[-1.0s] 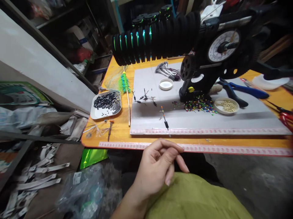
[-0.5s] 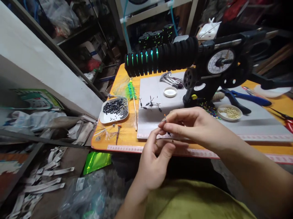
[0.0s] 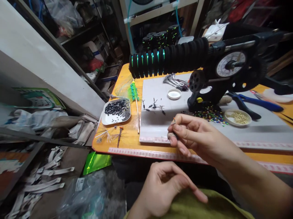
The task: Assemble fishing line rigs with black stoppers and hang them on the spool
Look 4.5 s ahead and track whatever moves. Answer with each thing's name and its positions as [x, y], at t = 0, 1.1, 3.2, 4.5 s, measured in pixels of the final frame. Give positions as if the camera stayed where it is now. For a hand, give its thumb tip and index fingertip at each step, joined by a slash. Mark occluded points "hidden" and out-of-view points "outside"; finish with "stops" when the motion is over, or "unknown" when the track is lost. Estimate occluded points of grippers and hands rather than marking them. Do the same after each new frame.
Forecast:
fishing line rig with black stopper: [173, 130] [172, 118] [166, 126] [165, 125]
left hand: [189, 173]/[191, 190] [144, 89]/[141, 88] [113, 117]/[115, 118] [165, 166]/[157, 161]
right hand: [171, 126]/[175, 132] [176, 121]/[171, 123] [164, 165]/[155, 166] [166, 167]/[172, 177]

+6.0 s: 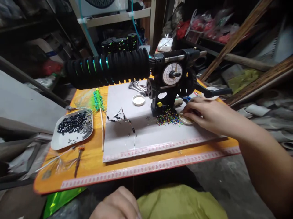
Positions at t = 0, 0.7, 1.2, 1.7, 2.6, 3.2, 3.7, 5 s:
fishing line rig with black stopper: [126, 126] [128, 129] [131, 129] [135, 128] [128, 123] [126, 124] [127, 123] [137, 134]
small gold ring fitting: hidden [173, 162] [148, 171] [148, 186] [146, 186] hidden hidden hidden
right hand: [186, 112]/[185, 115] [172, 165]/[178, 153] [153, 176]/[149, 183] [147, 190]/[149, 191] [153, 190]/[146, 194] [152, 195]/[142, 204] unknown

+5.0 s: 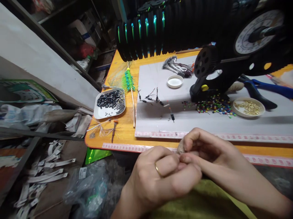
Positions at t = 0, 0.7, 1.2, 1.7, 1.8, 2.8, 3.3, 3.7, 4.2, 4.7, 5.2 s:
fishing line rig with black stopper: [172, 117] [167, 122] [164, 125] [155, 125] [160, 124] [163, 124] [159, 124] [155, 126] [161, 123] [158, 124] [156, 123]
small gold ring fitting: hidden hidden [194, 147] [184, 140] [189, 140] hidden hidden hidden [174, 139] [174, 141] [175, 142]
left hand: [183, 166]/[197, 169] [179, 154]/[194, 145] [186, 149]/[198, 150] [174, 144]/[175, 150] [174, 142]/[175, 146] [184, 145]/[188, 147] [176, 138]/[176, 144] [175, 144]/[179, 142] [175, 141]/[171, 144] [174, 141]/[173, 143] [173, 149]/[173, 137]

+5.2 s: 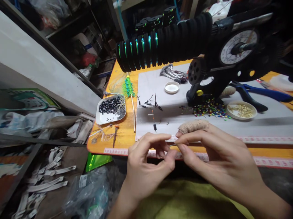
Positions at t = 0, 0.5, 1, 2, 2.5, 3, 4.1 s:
fishing line rig with black stopper: [155, 127] [156, 126] [164, 125] [162, 120] [162, 121] [166, 116] [153, 116]
left hand: [172, 152]/[171, 140] [171, 148]/[171, 150] [175, 151]/[174, 152] [168, 139]/[165, 133] [176, 147]/[176, 148] [167, 135]/[170, 137] [139, 138]/[141, 139]
right hand: [183, 146]/[179, 146] [178, 145]/[176, 151] [177, 146]/[183, 156] [186, 142]/[186, 145] [187, 141]/[187, 143] [186, 138]/[186, 137] [153, 141]/[153, 140]

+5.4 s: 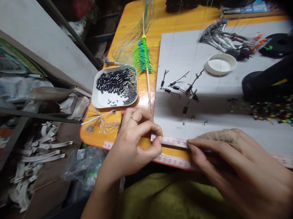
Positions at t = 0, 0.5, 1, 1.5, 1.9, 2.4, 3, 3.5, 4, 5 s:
fishing line rig with black stopper: [185, 110] [188, 110] [190, 110] [225, 135] [279, 173] [249, 142] [264, 158] [253, 149] [251, 150] [222, 136]
left hand: [154, 135]/[159, 138] [154, 136]/[159, 139] [155, 136]/[159, 138] [201, 194]/[214, 210] unknown
right hand: [192, 148]/[190, 145] [194, 147]/[190, 145] [191, 147]/[190, 144] [251, 201]/[252, 216] outside outside/[247, 217] outside unknown

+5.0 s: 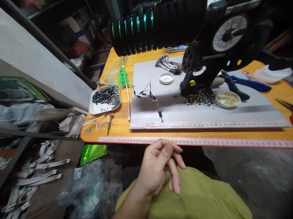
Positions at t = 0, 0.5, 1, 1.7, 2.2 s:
fishing line rig with black stopper: [160, 114] [160, 120] [155, 117] [162, 112] [160, 108]
left hand: [168, 142]/[179, 153] [169, 159]/[175, 174] [158, 135]/[155, 121] [156, 136]/[163, 140] [137, 61]/[139, 69]

